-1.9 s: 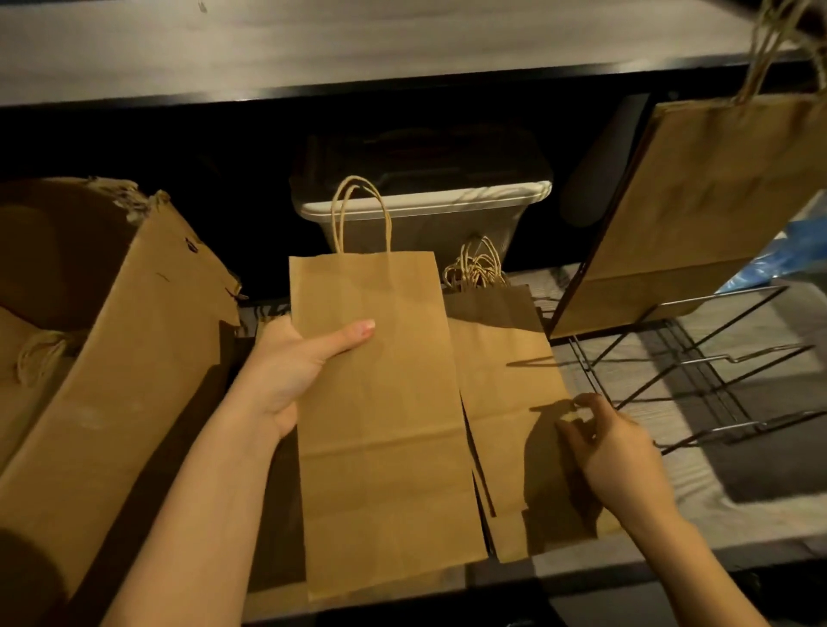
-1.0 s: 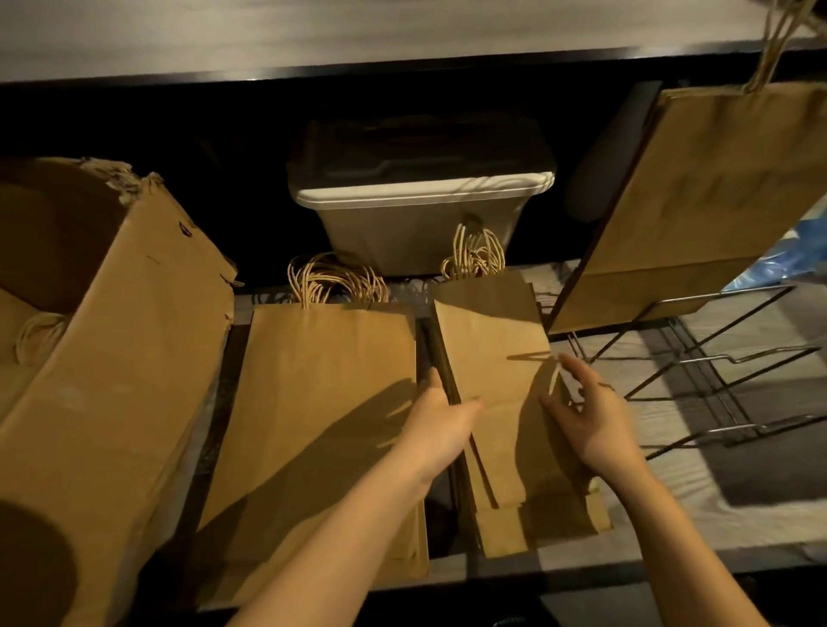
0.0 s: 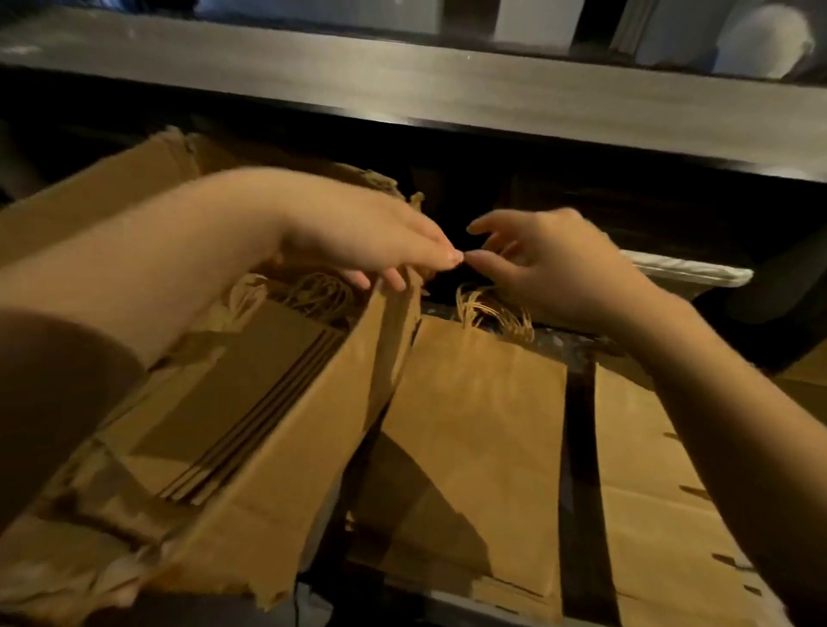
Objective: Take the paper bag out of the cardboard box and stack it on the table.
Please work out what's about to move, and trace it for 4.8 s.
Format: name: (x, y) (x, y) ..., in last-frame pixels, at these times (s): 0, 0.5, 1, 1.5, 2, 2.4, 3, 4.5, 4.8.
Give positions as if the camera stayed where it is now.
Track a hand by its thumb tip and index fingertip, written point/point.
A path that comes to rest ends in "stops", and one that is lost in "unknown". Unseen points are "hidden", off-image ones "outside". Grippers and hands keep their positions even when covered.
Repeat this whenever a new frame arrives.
narrow brown paper bag: (220, 394) (220, 394) (220, 394) (209, 403) (195, 408) (160, 340) (165, 258) (642, 522) (667, 467)
narrow brown paper bag: hidden hidden hidden hidden hidden hidden (192, 271) (685, 501) (677, 489)
left hand: (456, 254)/(460, 251) (173, 236)/(185, 221) (164, 267)/(178, 263) (173, 282)/(185, 279) (188, 322)/(189, 325) (174, 269)/(188, 261) (135, 186)/(154, 182) (639, 438)/(633, 425) (648, 384)/(643, 369)
right hand: (453, 250)/(453, 216) (202, 226)/(195, 192) (263, 377)/(206, 300) (277, 374)/(220, 311) (211, 315)/(202, 301) (174, 228)/(161, 202) (224, 196)/(299, 172) (704, 452)/(705, 427) (703, 442)/(706, 418)

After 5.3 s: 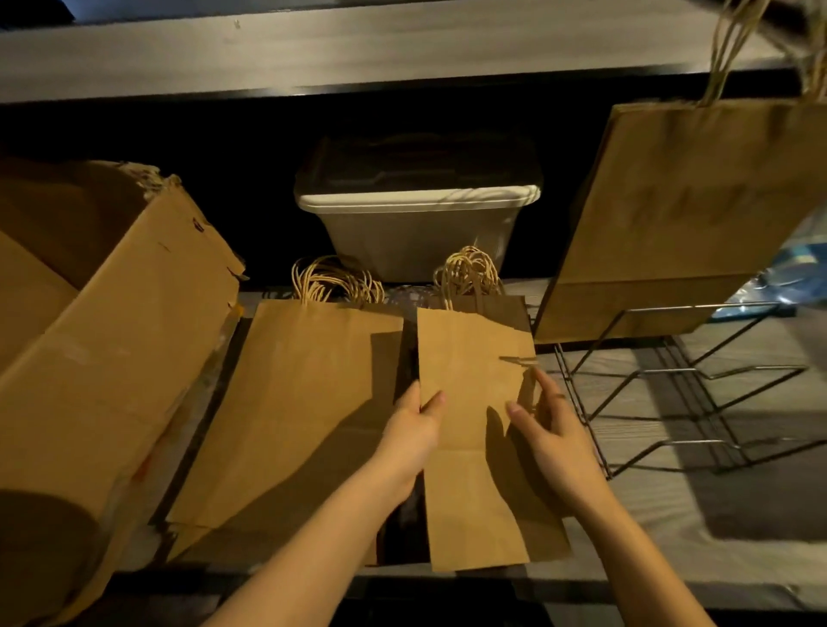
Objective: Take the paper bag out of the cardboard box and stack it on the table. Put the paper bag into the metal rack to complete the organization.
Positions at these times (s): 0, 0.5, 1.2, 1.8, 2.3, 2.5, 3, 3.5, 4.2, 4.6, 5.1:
narrow brown paper bag: (483, 433) (488, 418) (485, 400) stops
wide brown paper bag: (304, 420) (304, 420) (304, 420) (287, 425) (495, 316) (594, 175) (747, 134) (704, 223) (589, 303) stops
left hand: (444, 383)/(424, 371) (464, 384)/(416, 340) (283, 423)/(249, 389) (289, 438)/(259, 414) (393, 376)/(366, 356) (479, 291)/(471, 252) (618, 167)/(642, 152) (619, 233)/(579, 209) (405, 347)/(399, 326) (260, 412)/(248, 396) (255, 435)/(239, 408)
right hand: (506, 396)/(531, 357) (499, 393)/(526, 340) (342, 435)/(377, 406) (305, 445)/(307, 415) (611, 290)/(588, 257) (746, 202)/(757, 157) outside (746, 231)/outside (429, 352)/(440, 263) (325, 428)/(336, 369) (335, 427)/(365, 374)

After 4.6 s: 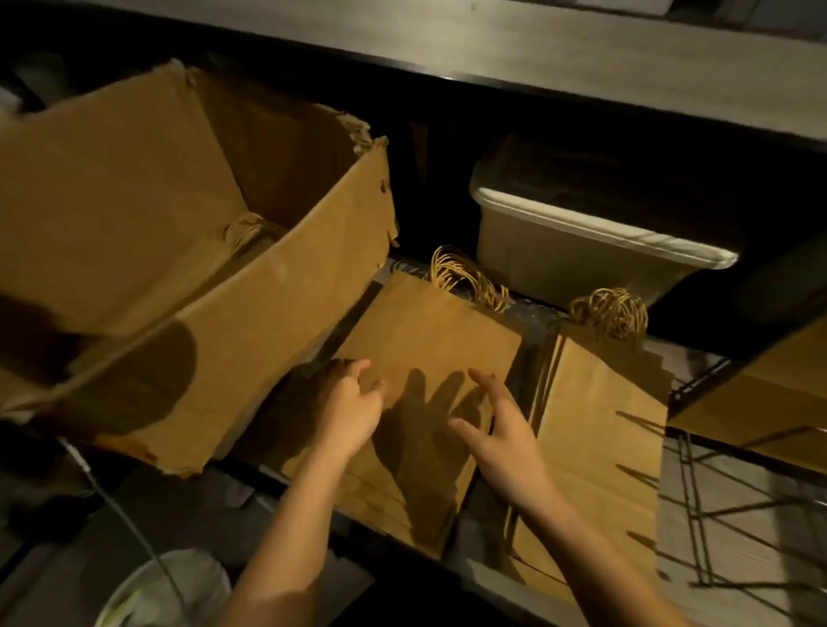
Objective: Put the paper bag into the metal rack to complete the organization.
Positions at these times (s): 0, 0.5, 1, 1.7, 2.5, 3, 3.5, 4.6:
wide brown paper bag: (413, 394) (410, 396) (462, 408) outside outside outside outside outside
wide brown paper bag: hidden hidden hidden (362, 394) (362, 394) (362, 394) (362, 394) (409, 404)
left hand: (383, 373)/(372, 353) (371, 391)/(359, 360) (389, 385)/(371, 365) (688, 334)/(709, 312) (819, 353)/outside outside/(825, 297) (583, 321)/(576, 288) (405, 384)/(371, 348)
right hand: (443, 413)/(464, 362) (458, 418)/(494, 379) (517, 412)/(537, 359) outside outside outside (602, 375)/(697, 286) (457, 410)/(489, 373)

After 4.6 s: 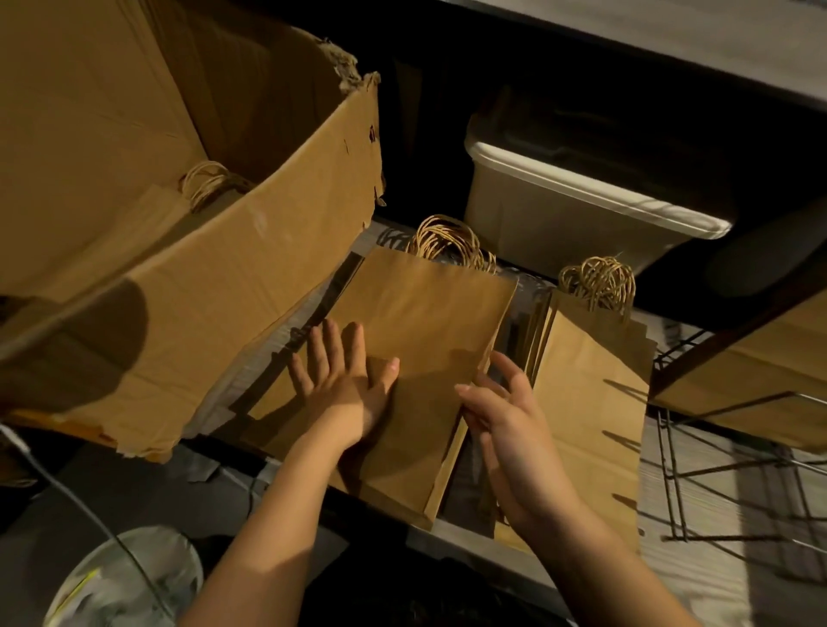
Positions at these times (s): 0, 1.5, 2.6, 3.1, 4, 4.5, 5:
wide brown paper bag: (394, 375) outside outside (774, 386) stops
wide brown paper bag: hidden (389, 386) (389, 386) (389, 386) (389, 386) (401, 387) (430, 395)
left hand: (392, 354)/(354, 317) (745, 268)/(796, 205) (826, 345)/(764, 280) (688, 368)/(652, 312) (357, 366)/(307, 333) (359, 363)/(315, 333) (358, 342)/(326, 327)
right hand: (453, 381)/(484, 342) outside outside (711, 390)/(795, 323) (420, 432)/(453, 385) (456, 395)/(482, 353) (480, 373)/(495, 330)

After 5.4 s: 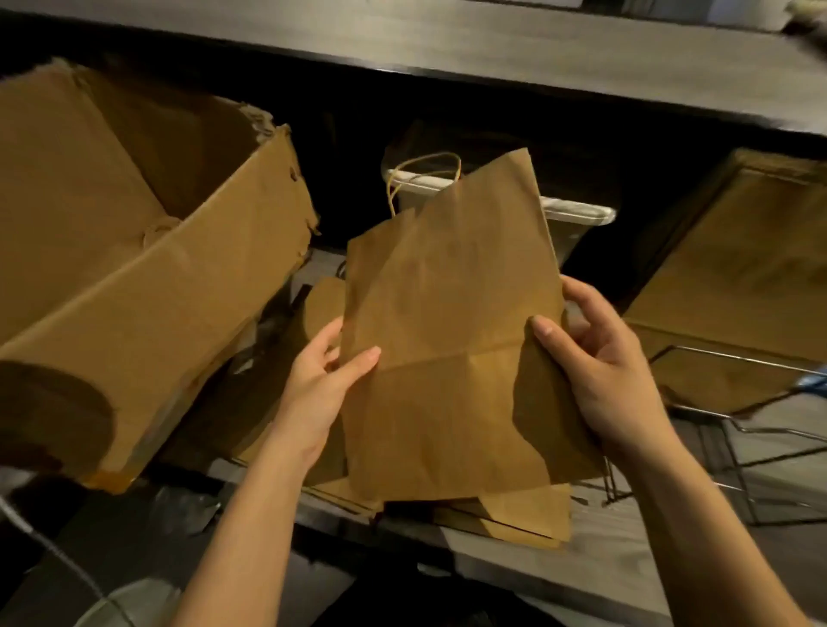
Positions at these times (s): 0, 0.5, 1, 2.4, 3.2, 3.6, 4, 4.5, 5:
wide brown paper bag: (459, 343) (749, 187) outside (667, 328) stops
wide brown paper bag: hidden (331, 380) (331, 380) (331, 380) (331, 380) (331, 380) (323, 388) (324, 398) (349, 404)
left hand: (380, 342)/(348, 307) (578, 207)/(607, 209) (696, 210)/(723, 168) (457, 317)/(456, 290) (333, 384)/(299, 350) (326, 387)/(296, 353) (322, 397)/(293, 359) (324, 398)/(304, 367) (281, 391)/(248, 382)
right hand: (538, 314)/(538, 275) outside outside (489, 343)/(535, 260) (363, 415)/(416, 366) (359, 413)/(404, 372) (367, 410)/(407, 372) (362, 416)/(355, 404) (395, 401)/(410, 422)

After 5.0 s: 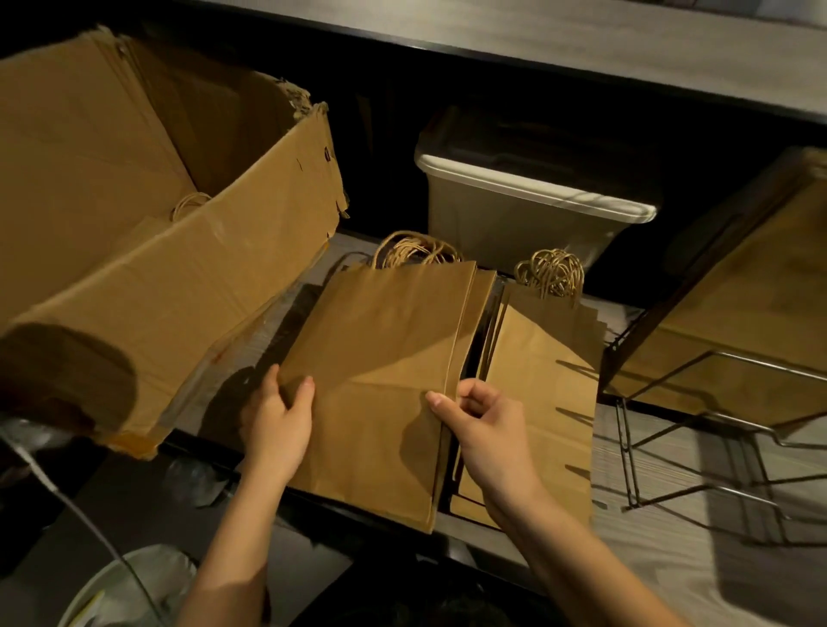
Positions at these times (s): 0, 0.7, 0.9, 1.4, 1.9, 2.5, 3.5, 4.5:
wide brown paper bag: (375, 388) (437, 319) (530, 240) outside outside (826, 313) (700, 347) (700, 347)
left hand: (305, 370)/(272, 360) (310, 325)/(311, 305) (387, 287)/(388, 257) (737, 204)/(769, 140) (739, 289)/(708, 240) (715, 280)/(709, 243) (339, 341)/(333, 318) (325, 358)/(314, 340)
right hand: (422, 388)/(435, 410) (518, 340)/(527, 300) (630, 316)/(660, 267) outside outside outside (408, 381)/(439, 321) (381, 391)/(408, 331)

